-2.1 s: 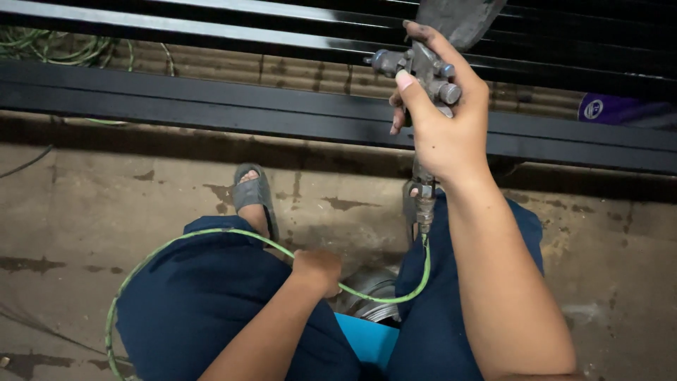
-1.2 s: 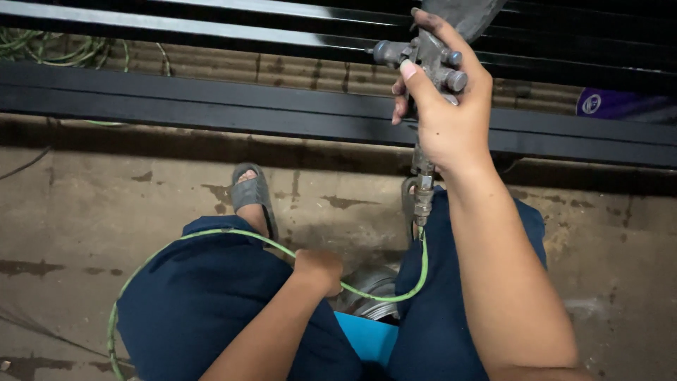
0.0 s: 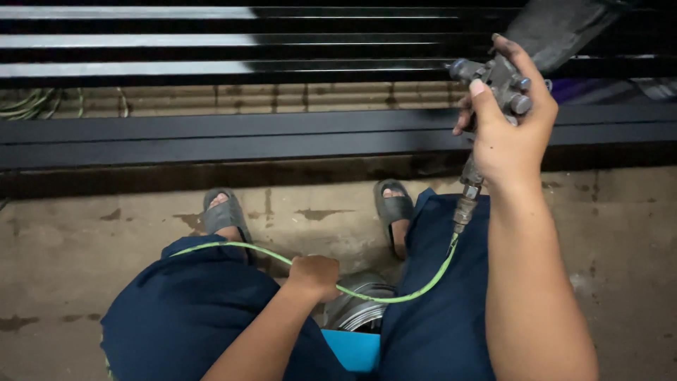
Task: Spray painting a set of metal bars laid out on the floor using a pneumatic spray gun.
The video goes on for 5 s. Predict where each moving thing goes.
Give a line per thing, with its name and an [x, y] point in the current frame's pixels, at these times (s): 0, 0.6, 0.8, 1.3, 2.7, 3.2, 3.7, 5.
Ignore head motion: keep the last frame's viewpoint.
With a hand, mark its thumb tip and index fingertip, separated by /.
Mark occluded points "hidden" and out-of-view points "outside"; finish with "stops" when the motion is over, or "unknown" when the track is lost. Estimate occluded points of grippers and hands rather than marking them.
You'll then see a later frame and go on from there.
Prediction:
grey metal spray gun: [500, 83] [591, 100] [568, 97] [459, 96] [231, 82] [125, 72] [31, 65] [174, 59]
green air hose: [270, 253] [293, 247] [288, 247] [267, 253] [193, 271] [180, 275] [170, 276] [185, 268]
left hand: [342, 293]/[327, 286] [357, 286]/[347, 274] [353, 289]/[345, 274] [336, 294]/[327, 280] [307, 301]/[290, 303] [304, 293]/[291, 298] [294, 286]/[294, 295] [312, 286]/[302, 282]
right hand: [480, 82]/[494, 39] [568, 97]/[590, 58] [543, 96]/[563, 56] [437, 100]/[445, 59] [216, 95]/[198, 49] [118, 88]/[78, 40] [8, 72]/[7, 69] [164, 73]/[130, 29]

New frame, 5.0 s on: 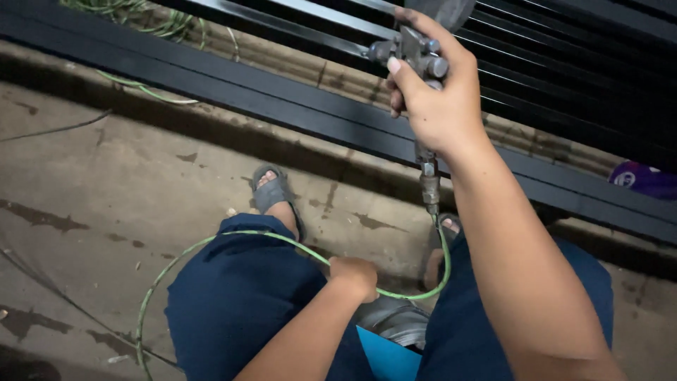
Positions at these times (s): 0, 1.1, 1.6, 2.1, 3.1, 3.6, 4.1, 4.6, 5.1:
grey metal spray gun: [414, 53] [533, 108] [475, 87] [411, 59] [320, 88] [321, 11] [386, 27] [494, 91] [540, 90]
left hand: [378, 292]/[365, 285] [380, 304]/[363, 288] [380, 298]/[366, 291] [379, 294]/[365, 292] [374, 279]/[370, 280] [379, 283]/[370, 284] [388, 288]/[369, 282] [384, 302]/[366, 288] [385, 301]/[368, 281]
right hand: [396, 62]/[394, 16] [504, 113]/[519, 71] [451, 91]/[457, 46] [389, 65]/[391, 15] outside/[267, 9] [299, 13]/[314, 3] [367, 40]/[373, 5] [470, 96]/[480, 50] [514, 93]/[530, 50]

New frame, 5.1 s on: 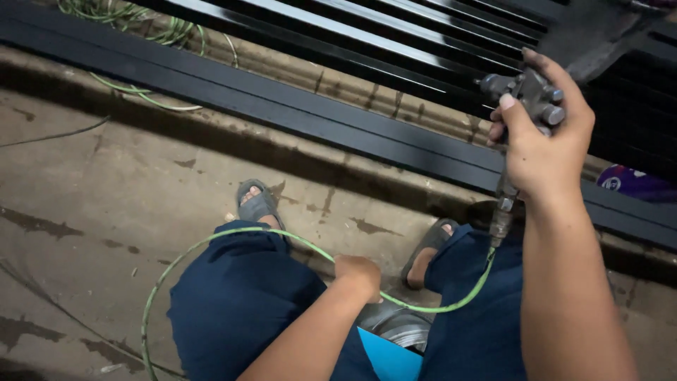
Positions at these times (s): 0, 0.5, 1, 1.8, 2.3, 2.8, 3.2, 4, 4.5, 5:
grey metal spray gun: [532, 93] [457, 63] [370, 17] [344, 86] [360, 19] [415, 37] [460, 61] [495, 55] [489, 56] [531, 80]
green air hose: [273, 231] [271, 234] [265, 238] [262, 240] [269, 239] [271, 238] [273, 237] [277, 237] stops
left hand: [385, 301]/[368, 283] [389, 298]/[368, 291] [389, 286]/[371, 285] [383, 274]/[375, 276] [379, 280]/[372, 284] [395, 283]/[372, 279] [393, 288]/[369, 284] stops
right hand: [507, 96]/[522, 57] [435, 69]/[443, 26] [348, 27]/[357, 13] [294, 7]/[297, 9] [339, 22]/[353, 16] [395, 47]/[397, 16] [438, 69]/[441, 27] [472, 63]/[478, 19] [464, 66]/[471, 21] [505, 87]/[514, 44]

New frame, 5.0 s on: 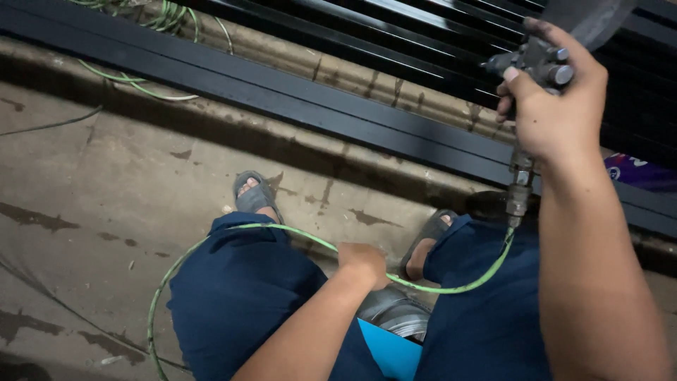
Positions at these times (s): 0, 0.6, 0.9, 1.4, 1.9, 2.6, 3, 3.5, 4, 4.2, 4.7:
grey metal spray gun: [538, 61] [495, 24] [464, 12] [430, 75] [379, 51] [369, 45] [413, 58] [478, 13] [527, 68] [491, 56] outside
left hand: [392, 278]/[372, 270] [399, 274]/[375, 268] [395, 270]/[374, 274] [386, 258]/[374, 258] [380, 244]/[375, 256] [382, 242]/[376, 254] [400, 250]/[377, 256] [411, 256]/[371, 269] [406, 262]/[371, 260] [407, 260]/[372, 254] [393, 250]/[376, 257]
right hand: [511, 69]/[521, 22] [465, 34]/[474, 14] [435, 18]/[444, 14] outside outside outside outside [452, 25]/[459, 0] [499, 79]/[509, 33] [462, 70]/[469, 17] [369, 5]/[379, 5]

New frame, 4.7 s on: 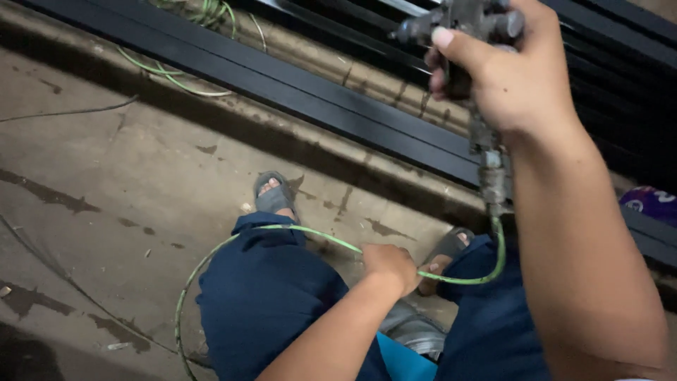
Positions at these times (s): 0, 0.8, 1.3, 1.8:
grey metal spray gun: [469, 25] [411, 44] [460, 68] [536, 21]
left hand: [415, 266]/[397, 271] [407, 249]/[400, 263] [416, 257]/[398, 262] [437, 268]/[393, 280]
right hand: [437, 28]/[448, 29] outside/[386, 3] outside/[428, 9] [511, 30]/outside

